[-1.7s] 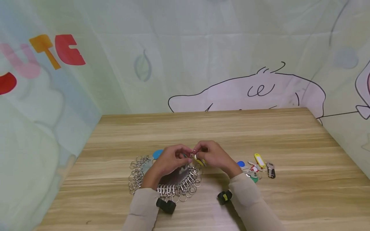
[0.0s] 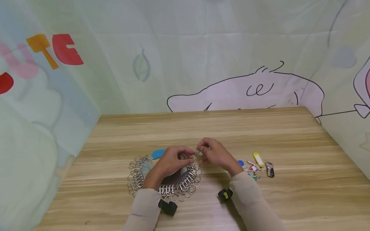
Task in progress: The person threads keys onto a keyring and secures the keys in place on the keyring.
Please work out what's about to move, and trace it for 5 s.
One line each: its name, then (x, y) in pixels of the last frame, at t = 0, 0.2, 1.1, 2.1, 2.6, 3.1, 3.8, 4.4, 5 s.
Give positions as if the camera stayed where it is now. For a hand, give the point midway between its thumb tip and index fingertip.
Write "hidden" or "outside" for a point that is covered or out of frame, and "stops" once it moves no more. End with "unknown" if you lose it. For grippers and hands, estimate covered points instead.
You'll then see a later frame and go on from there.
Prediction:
left hand: (187, 157) (187, 156) (184, 155) (184, 155) (188, 161) (191, 169) (186, 164) (183, 161) (187, 161)
right hand: (192, 148) (193, 147) (199, 148) (235, 124) (240, 114) (239, 112) (221, 117) (215, 122) (216, 123)

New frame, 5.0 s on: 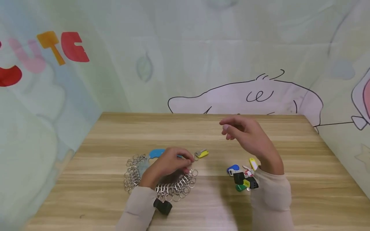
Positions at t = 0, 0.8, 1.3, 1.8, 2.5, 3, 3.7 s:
left hand: (185, 161) (187, 162) (187, 159) (187, 155) (184, 156) (183, 158) (180, 155)
right hand: (216, 126) (217, 125) (217, 125) (215, 126) (208, 129) stops

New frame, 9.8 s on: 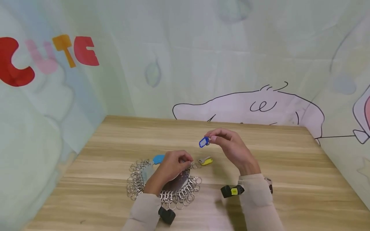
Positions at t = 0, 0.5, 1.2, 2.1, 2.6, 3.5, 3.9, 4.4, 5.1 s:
key with blue tag: (205, 142) (209, 158) (197, 167) (197, 169) (198, 169) (201, 166) stops
right hand: (203, 138) (196, 150) (190, 160) (188, 161) (187, 160) (188, 157) stops

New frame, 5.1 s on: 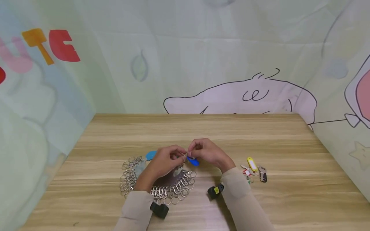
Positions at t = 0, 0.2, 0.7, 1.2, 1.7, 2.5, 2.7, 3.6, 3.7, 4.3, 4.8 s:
key with blue tag: (193, 161) (194, 161) (194, 162) (193, 161) (194, 161) (195, 161) (195, 160) (204, 162) stops
left hand: (180, 155) (180, 155) (180, 155) (181, 157) (179, 157) (181, 158) (181, 158) (184, 164) (183, 164) (183, 164) (186, 158)
right hand: (182, 153) (182, 153) (182, 154) (182, 152) (183, 152) (183, 152) (183, 152) (191, 157) (193, 157) (193, 158) (226, 127)

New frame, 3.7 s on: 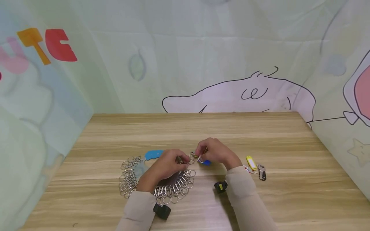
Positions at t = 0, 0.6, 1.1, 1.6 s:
left hand: (182, 163) (182, 163) (185, 157) (186, 170)
right hand: (193, 157) (193, 158) (225, 126) (245, 124)

